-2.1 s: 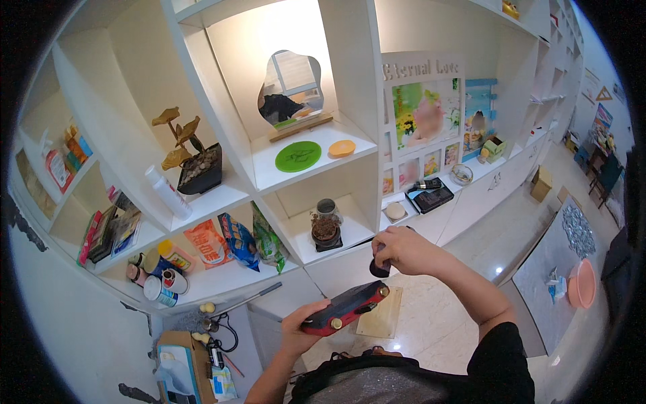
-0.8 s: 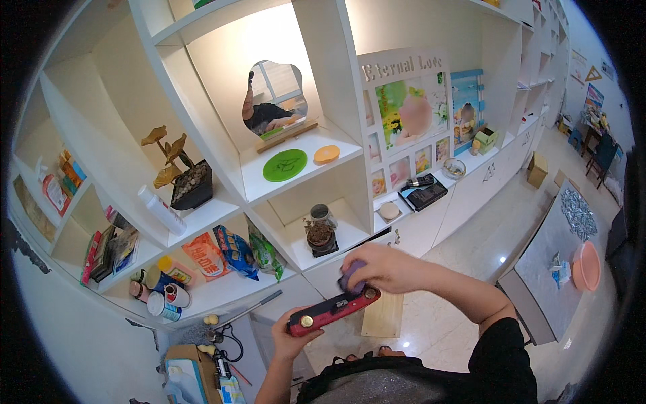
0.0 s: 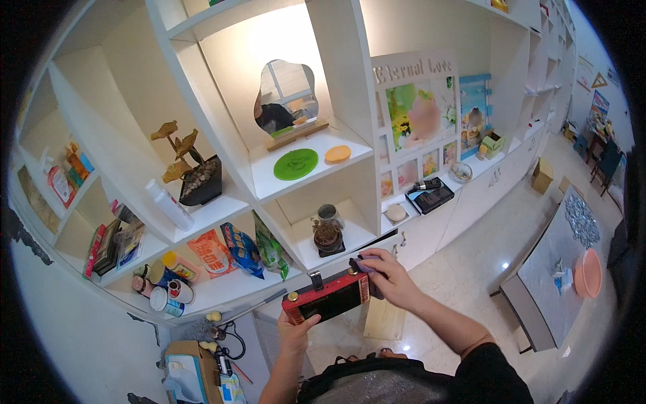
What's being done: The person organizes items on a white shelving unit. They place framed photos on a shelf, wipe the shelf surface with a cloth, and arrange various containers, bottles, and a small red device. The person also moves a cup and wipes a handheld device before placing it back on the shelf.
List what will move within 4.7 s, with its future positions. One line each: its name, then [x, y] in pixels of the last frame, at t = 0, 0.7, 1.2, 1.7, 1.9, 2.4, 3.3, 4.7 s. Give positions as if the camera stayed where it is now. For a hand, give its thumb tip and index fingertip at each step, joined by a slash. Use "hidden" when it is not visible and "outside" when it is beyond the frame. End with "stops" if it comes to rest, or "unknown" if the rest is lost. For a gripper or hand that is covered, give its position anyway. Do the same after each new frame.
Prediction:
red and black portable media player: [327, 298] [326, 292] [327, 295] [328, 301] [317, 295] [317, 285] [332, 284] [332, 288]
purple cleaning cloth: [371, 277] [352, 265] [375, 268] [373, 255] [372, 288] [372, 299] [347, 294] [356, 298]
left hand: [320, 317]/[302, 299] [329, 311]/[310, 297] [324, 318]/[304, 303] [321, 322]/[302, 305] [314, 317]/[296, 302] [315, 309]/[294, 294] [334, 307]/[313, 291] [333, 307]/[314, 290]
right hand: [370, 275]/[361, 265] [360, 276]/[352, 268] [380, 277]/[372, 272] [384, 261]/[370, 259] [379, 275]/[365, 265] [381, 293]/[366, 281] [349, 307]/[336, 287] [364, 305]/[349, 291]

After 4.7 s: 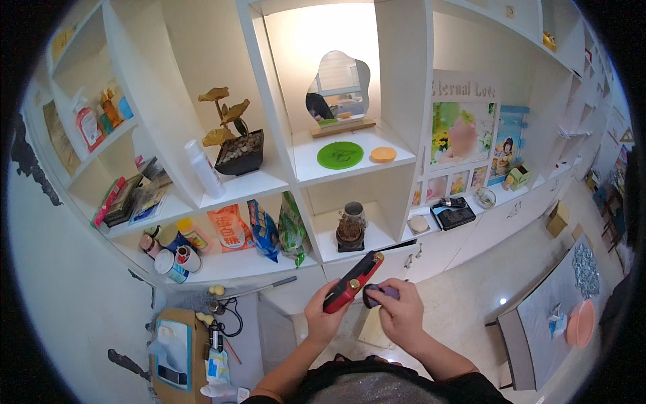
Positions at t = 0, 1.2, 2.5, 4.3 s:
red and black portable media player: [353, 282] [346, 272] [360, 305] [319, 305]
purple cleaning cloth: [378, 295] [375, 298] [396, 262] [351, 324]
left hand: [350, 300]/[336, 281] [342, 293]/[334, 276] [343, 322]/[334, 296] [297, 326]/[295, 317]
right hand: [384, 303]/[374, 287] [382, 309]/[367, 295] [403, 267]/[389, 271] [354, 282]/[339, 288]

